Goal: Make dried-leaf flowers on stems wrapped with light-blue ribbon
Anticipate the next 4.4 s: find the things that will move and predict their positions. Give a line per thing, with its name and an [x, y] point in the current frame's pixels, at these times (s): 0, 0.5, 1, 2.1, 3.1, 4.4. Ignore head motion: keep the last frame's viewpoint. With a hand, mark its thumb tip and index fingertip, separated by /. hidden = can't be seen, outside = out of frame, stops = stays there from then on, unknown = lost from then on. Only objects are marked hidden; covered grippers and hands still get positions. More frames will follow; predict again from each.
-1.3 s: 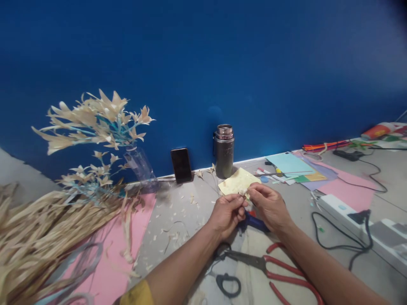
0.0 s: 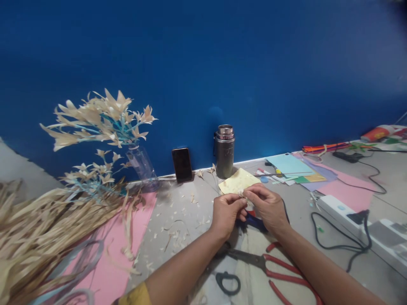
left hand: [250, 199]/[246, 202] [249, 199]/[246, 204] [245, 198]/[246, 205] [243, 193]/[242, 200] [245, 196]/[242, 202] [245, 198]/[239, 200]

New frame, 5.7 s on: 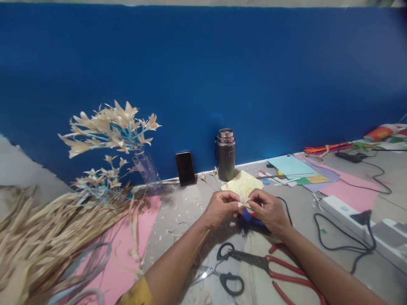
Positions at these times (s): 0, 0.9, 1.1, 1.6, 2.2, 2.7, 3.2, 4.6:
small dried-leaf flower: [244, 204] [243, 198] [243, 198] [241, 196] [244, 197] [233, 193] [244, 199] [195, 243]
left hand: [246, 205]/[240, 204] [243, 201]/[241, 204] [242, 200]/[240, 203] [241, 197]/[239, 201] [242, 197]/[242, 197] [232, 190]/[233, 196] [241, 200]/[243, 203] [205, 248]/[206, 247]
right hand: [247, 201]/[251, 206] [246, 199]/[246, 201] [245, 200]/[245, 202] [248, 195]/[245, 200] [249, 195]/[251, 205] [251, 192]/[257, 204] [250, 193]/[251, 206] [241, 210]/[243, 216]

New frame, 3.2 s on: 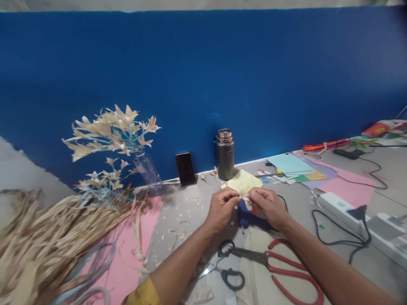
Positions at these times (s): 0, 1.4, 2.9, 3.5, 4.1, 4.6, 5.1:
small dried-leaf flower: [244, 197] [197, 236] [200, 239] [199, 228] [183, 212] [188, 216] [202, 223]
left hand: [241, 199]/[242, 201] [205, 245]/[207, 244] [198, 243]/[196, 254] [194, 234]/[192, 232] [181, 213]/[180, 208] [186, 215]/[186, 218] [200, 227]/[197, 226]
right hand: [249, 191]/[250, 204] [241, 208]/[242, 214] [193, 252]/[200, 259] [207, 243]/[208, 250] [210, 242]/[211, 251] [211, 222]/[214, 230] [200, 227]/[199, 227]

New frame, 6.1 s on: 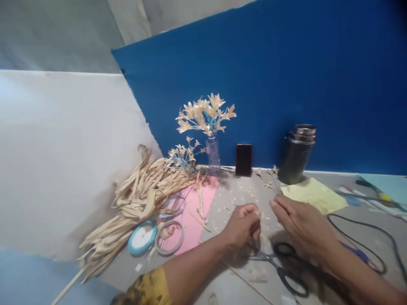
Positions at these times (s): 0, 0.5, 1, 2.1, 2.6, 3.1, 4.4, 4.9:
white tape roll: [169, 238] [169, 238] [169, 238] [171, 238] [145, 223] [244, 232] [256, 243] [258, 236]
left hand: [264, 211]/[255, 224] [278, 238]/[268, 254] [269, 273]/[283, 290] [172, 235]/[172, 239] [139, 235]/[144, 236] [223, 216]/[228, 231] [229, 215]/[256, 238] [264, 252]/[268, 237]
right hand: [272, 202]/[277, 215] [274, 217]/[277, 228] [272, 229]/[259, 223] unknown

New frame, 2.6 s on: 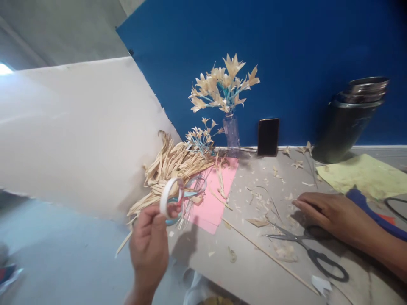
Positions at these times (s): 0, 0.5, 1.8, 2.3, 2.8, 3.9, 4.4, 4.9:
white tape roll: [172, 198] [272, 212] [286, 223] [289, 217] [284, 258] [234, 228] [237, 224] [238, 218]
black-handled scissors: [298, 239] [298, 239] [298, 239] [298, 239] [298, 239] [301, 238] [295, 215] [281, 212]
left hand: [168, 208]/[172, 209] [247, 195]/[252, 210] [254, 195]/[286, 219] [296, 234]/[301, 219] [308, 276]/[304, 238] [237, 205]/[251, 207] [236, 195]/[248, 199] [240, 193]/[247, 190]
right hand: [296, 204]/[307, 216] [290, 219]/[281, 208] [295, 215]/[282, 208] [310, 207]/[305, 212] [299, 212]/[299, 224] [322, 237]/[317, 238] [301, 216]/[304, 221] [294, 232]/[291, 216]

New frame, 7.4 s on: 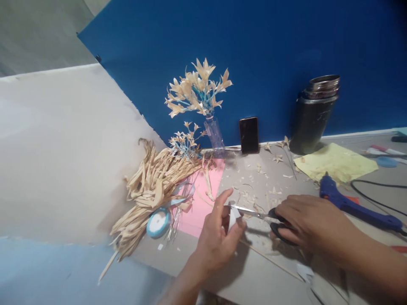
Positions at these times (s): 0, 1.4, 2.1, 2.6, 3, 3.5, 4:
white tape roll: [233, 222] [188, 217] [192, 215] stops
black-handled scissors: [263, 217] [274, 228] [274, 220] stops
short piece of white tape: hidden hidden [269, 203] [283, 194] [281, 194] [279, 200] [276, 210]
left hand: [243, 221]/[232, 192] [197, 211]/[199, 203] [275, 203]/[265, 216] [272, 201]/[269, 203] [291, 202]/[276, 206] [286, 202]/[272, 209] [272, 195]/[272, 198]
right hand: [282, 224]/[285, 224] [296, 235]/[293, 232] [271, 202]/[267, 207] [281, 182]/[289, 197] [286, 181]/[283, 200] [276, 190]/[283, 198] [273, 202]/[282, 210]

